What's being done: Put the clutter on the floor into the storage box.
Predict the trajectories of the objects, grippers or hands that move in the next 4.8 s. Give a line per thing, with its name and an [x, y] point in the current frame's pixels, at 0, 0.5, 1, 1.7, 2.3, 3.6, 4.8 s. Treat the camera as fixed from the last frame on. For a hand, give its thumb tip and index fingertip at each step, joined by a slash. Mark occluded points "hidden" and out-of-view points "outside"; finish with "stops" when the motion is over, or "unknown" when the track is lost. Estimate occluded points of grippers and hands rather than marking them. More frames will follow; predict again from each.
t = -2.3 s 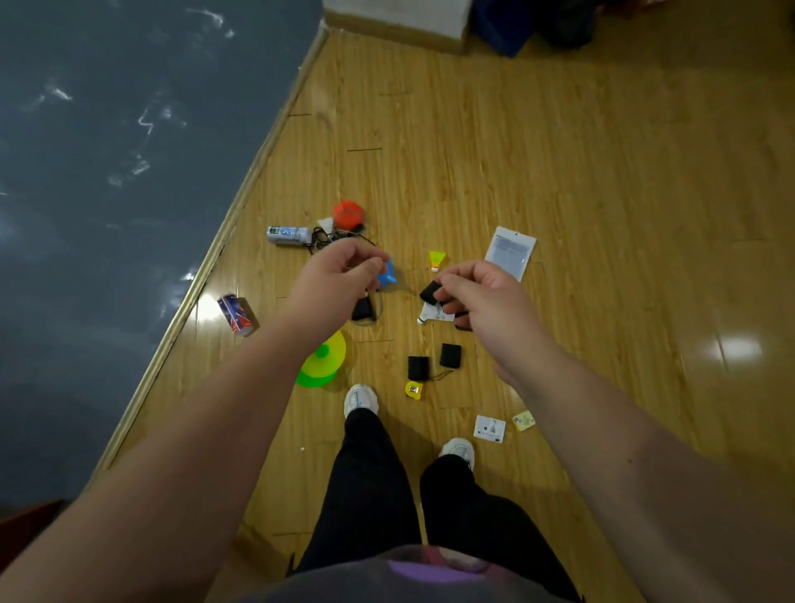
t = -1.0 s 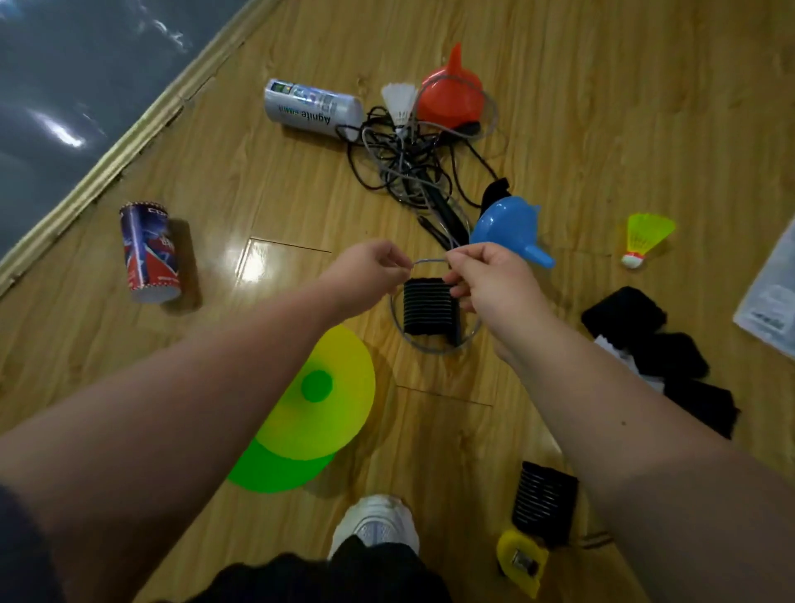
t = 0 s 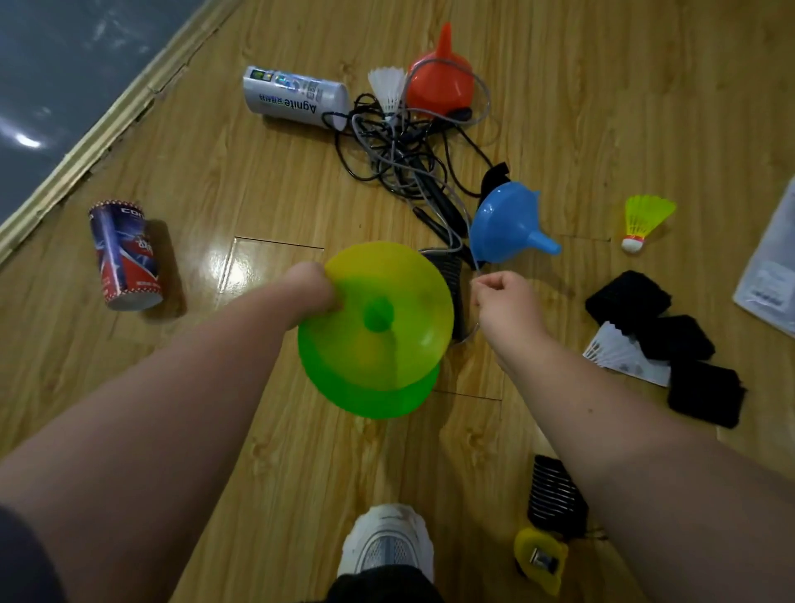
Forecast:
yellow and green disc cones: [375, 326] [347, 220] [394, 203] [415, 202] [412, 206] [676, 144] [665, 188]
blue funnel: [509, 224] [509, 224] [504, 213] [479, 271] [476, 312] [618, 314] [579, 394]
black and gray striped wrist wrap: [494, 179] [494, 179] [494, 179] [484, 217] [477, 245] [688, 268] [599, 342]
tangled jump ropes: [402, 153] [406, 151] [477, 166] stops
left hand: [339, 306]/[328, 291] [327, 271]/[332, 258] [388, 248]/[385, 234] [406, 242]/[400, 227] [402, 248]/[395, 234] [644, 223]/[656, 205] [635, 237]/[650, 226]
right hand: [478, 278]/[471, 283] [443, 305]/[466, 302] [482, 236]/[526, 198] [451, 249]/[500, 214] [461, 265]/[495, 255] [699, 279]/[659, 282] [602, 354]/[601, 348]

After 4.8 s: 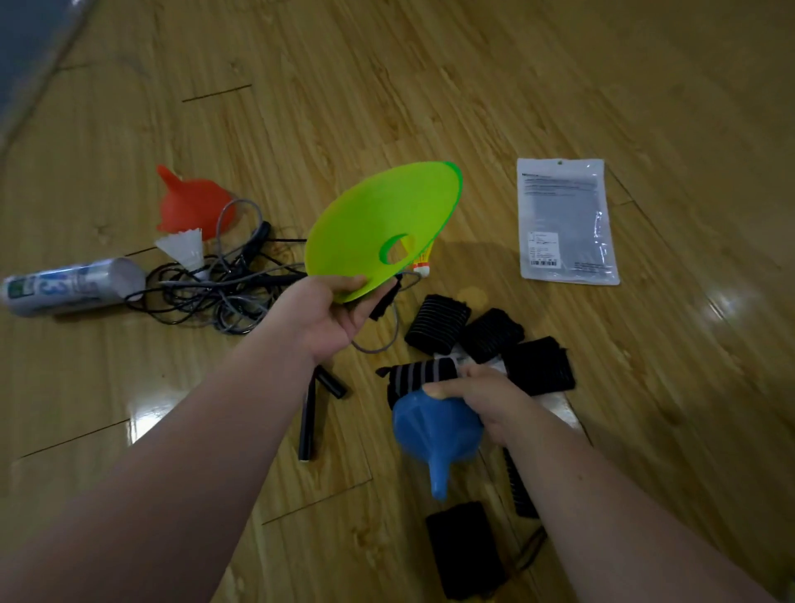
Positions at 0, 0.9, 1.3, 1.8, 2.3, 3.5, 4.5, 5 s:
yellow and green disc cones: [383, 230] [448, 235] [447, 152] outside hidden hidden hidden hidden
blue funnel: [437, 430] [423, 399] [425, 383] [673, 420] hidden hidden hidden hidden
black and gray striped wrist wrap: [420, 377] [407, 343] [428, 316] outside hidden hidden hidden hidden
left hand: [367, 286]/[375, 271] [390, 199]/[387, 190] [362, 169]/[351, 157] outside unknown
right hand: [418, 392]/[430, 378] [421, 357]/[428, 348] [441, 340]/[439, 332] outside unknown

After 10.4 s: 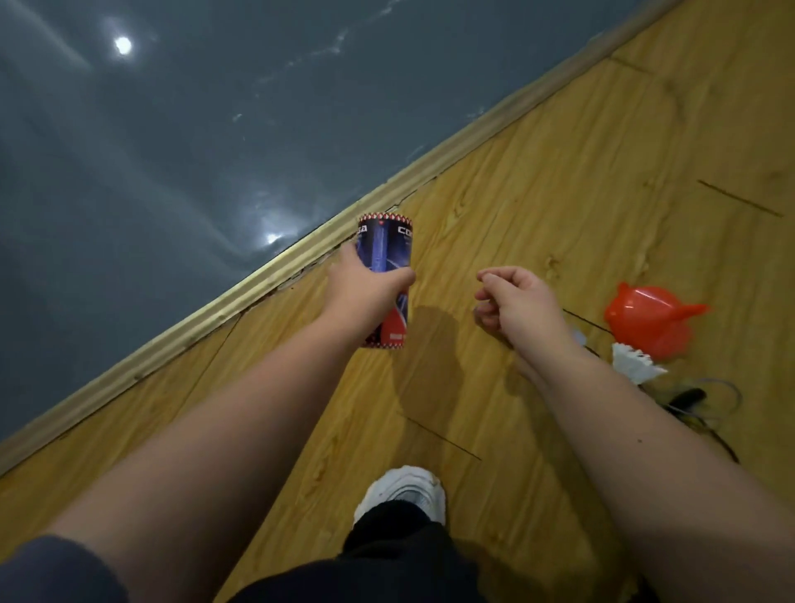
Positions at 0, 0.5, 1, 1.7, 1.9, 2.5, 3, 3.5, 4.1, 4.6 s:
red funnel: [650, 320] [650, 320] [650, 320] [782, 316] outside outside hidden hidden hidden hidden
red and blue shuttlecock tube: [384, 280] [477, 258] [541, 266] [665, 323] [684, 304] outside hidden hidden hidden hidden
silver shuttlecock tube: [576, 337] [519, 311] [619, 357] [789, 417] outside hidden hidden hidden hidden hidden
left hand: [415, 274]/[379, 254] [519, 259]/[493, 229] [603, 270]/[571, 239] [736, 354]/[715, 317] [766, 334]/[747, 296] unknown
right hand: [486, 278]/[478, 277] [507, 337]/[540, 303] [602, 345]/[618, 344] outside outside unknown

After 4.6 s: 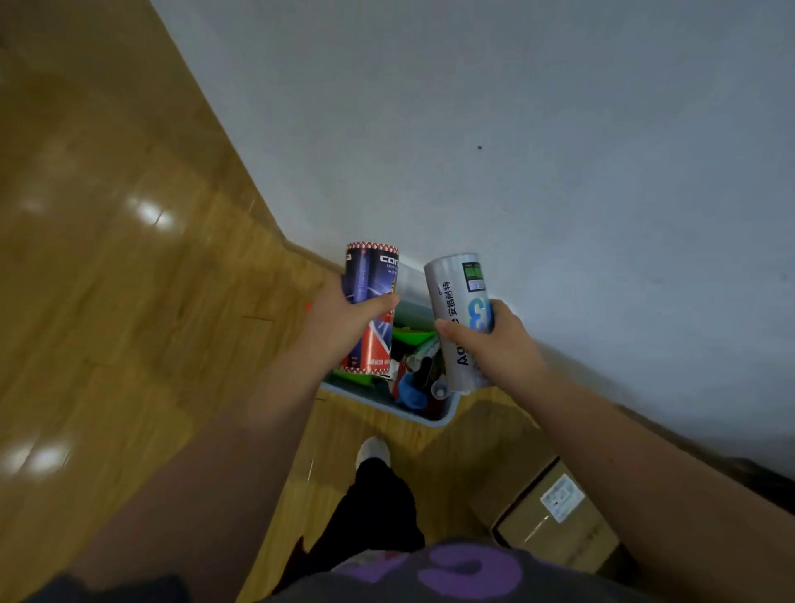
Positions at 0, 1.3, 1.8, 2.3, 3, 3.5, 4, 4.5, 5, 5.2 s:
red funnel: [308, 308] [356, 377] [356, 377] [356, 377] hidden hidden hidden hidden hidden hidden
red and blue shuttlecock tube: [369, 308] [391, 383] [391, 383] [391, 383] hidden hidden hidden hidden hidden hidden
silver shuttlecock tube: [461, 322] [411, 366] [411, 366] [411, 366] hidden hidden hidden hidden hidden hidden
left hand: [398, 296]/[378, 286] [388, 296]/[388, 299] [248, 283]/[256, 286] outside unknown
right hand: [438, 320]/[464, 310] [401, 311]/[400, 315] [308, 283]/[308, 287] outside unknown

